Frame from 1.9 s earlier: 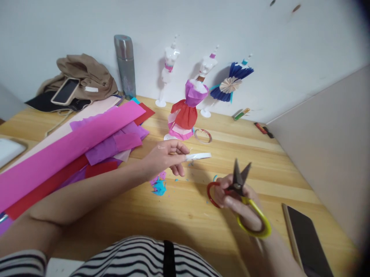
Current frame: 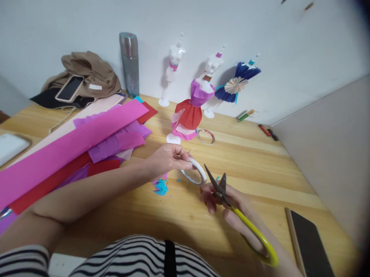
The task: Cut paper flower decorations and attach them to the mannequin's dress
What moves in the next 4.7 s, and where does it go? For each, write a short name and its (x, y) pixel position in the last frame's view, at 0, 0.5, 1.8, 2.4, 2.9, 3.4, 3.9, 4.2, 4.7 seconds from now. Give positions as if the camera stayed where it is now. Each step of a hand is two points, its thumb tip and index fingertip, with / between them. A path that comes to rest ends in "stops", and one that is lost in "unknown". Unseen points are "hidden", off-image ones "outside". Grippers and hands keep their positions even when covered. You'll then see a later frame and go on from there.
scissors with red and yellow handles: (225, 202) (221, 204) (202, 190) (212, 196) (216, 187) (218, 183) (213, 182) (207, 186) (222, 182)
white tape roll: (193, 171) (203, 165) (199, 167) (195, 165) (195, 171) (195, 178) stops
left hand: (193, 167)/(185, 164) (202, 167)/(185, 163) (200, 173)/(186, 168) (195, 175)/(187, 171) unknown
right hand: (229, 206)/(205, 190) (215, 208)/(203, 196) (192, 192)/(186, 184) (197, 194)/(201, 188) (209, 189)/(208, 173) (212, 186)/(211, 168) (215, 185)/(207, 169) (212, 187)/(201, 173) (222, 184)/(216, 168)

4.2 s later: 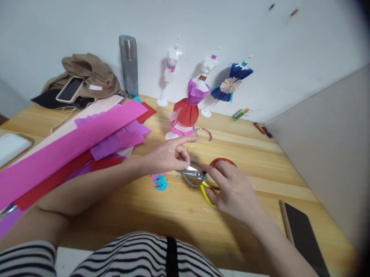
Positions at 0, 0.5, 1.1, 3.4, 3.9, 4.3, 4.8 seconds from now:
scissors with red and yellow handles: (205, 179) (219, 176) (226, 184) stops
blue paper flower cutout: (162, 183) (162, 183) (162, 183) (162, 183) (162, 183) (161, 187) (182, 156)
left hand: (191, 167)/(198, 141) (199, 173)/(206, 147) (200, 169)/(203, 151) (186, 168)/(189, 151) (178, 153)/(181, 149) (174, 143)/(179, 140) (181, 146)/(180, 149)
right hand: (209, 180)/(199, 167) (219, 178)/(213, 163) (210, 171)/(212, 170) (173, 176)/(167, 172) (170, 191)/(161, 177) (162, 184)/(149, 166) (182, 158)/(185, 143)

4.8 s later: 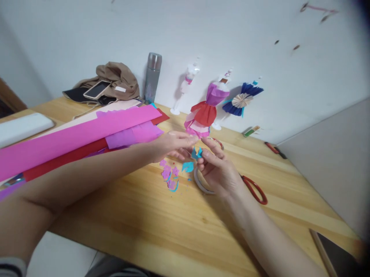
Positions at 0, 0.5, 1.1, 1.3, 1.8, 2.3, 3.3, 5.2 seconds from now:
blue paper flower cutout: (197, 154) (195, 154) (199, 150) (198, 152) (194, 157) (201, 141) (192, 131) (217, 60)
blue paper flower cutout: (188, 166) (191, 169) (186, 182) stops
left hand: (200, 139)/(196, 145) (195, 160)/(199, 146) (199, 157)/(201, 143) (196, 153)/(199, 140) (193, 155)/(199, 142) (187, 132)/(187, 136) (185, 119)/(190, 121) (178, 119)/(184, 122)
right hand: (200, 151)/(203, 139) (201, 151)/(199, 140) (201, 151)/(206, 138) (199, 152)/(204, 138) (195, 154)/(202, 137) (204, 140)/(213, 129) (198, 130)/(199, 111) (225, 55)/(225, 37)

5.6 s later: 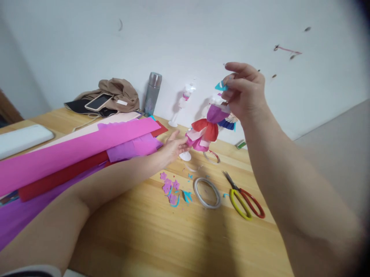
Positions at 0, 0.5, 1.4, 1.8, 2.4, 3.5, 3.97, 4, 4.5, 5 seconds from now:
blue paper flower cutout: (221, 86) (218, 85) (195, 145) (196, 146) (190, 142) (191, 139) (191, 142) stops
right hand: (223, 84)/(221, 67) (225, 78)/(223, 64) (199, 146)/(205, 146) (202, 146)/(207, 145) (192, 146)/(197, 143) (193, 144)/(193, 138) (199, 145)/(199, 137) (199, 145)/(199, 136) (192, 145)/(193, 143) (194, 146)/(194, 143)

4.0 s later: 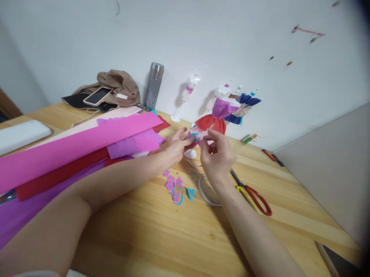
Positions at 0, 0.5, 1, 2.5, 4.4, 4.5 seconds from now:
right hand: (204, 141)/(204, 132) (196, 141)/(197, 138) (198, 142)/(199, 138) (199, 148)/(197, 140) (196, 142)/(198, 139) (196, 142)/(199, 139)

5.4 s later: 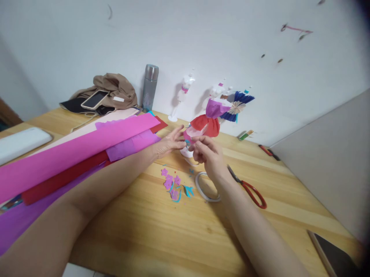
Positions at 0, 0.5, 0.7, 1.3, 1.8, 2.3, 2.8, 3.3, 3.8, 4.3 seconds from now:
blue paper flower cutout: (188, 142) (189, 145) (189, 145) (189, 146) (191, 148) (192, 147) (194, 143) (198, 143) (198, 144) (197, 140)
left hand: (187, 143)/(188, 126) (188, 147)/(189, 125) (188, 147)/(189, 126) (187, 146)/(189, 126) (190, 151)/(194, 128) (187, 146)/(188, 127) (178, 134)/(178, 137) (193, 142)/(195, 133) (195, 144)/(201, 128) (196, 143)/(195, 123)
right hand: (193, 141)/(192, 142) (195, 137)/(192, 150) (194, 137)/(192, 151) (192, 139)/(191, 153) (186, 149)/(193, 154) (189, 146)/(195, 154) (192, 144)/(198, 149) (200, 135)/(201, 147) (200, 134)/(200, 147) (197, 140)/(199, 141)

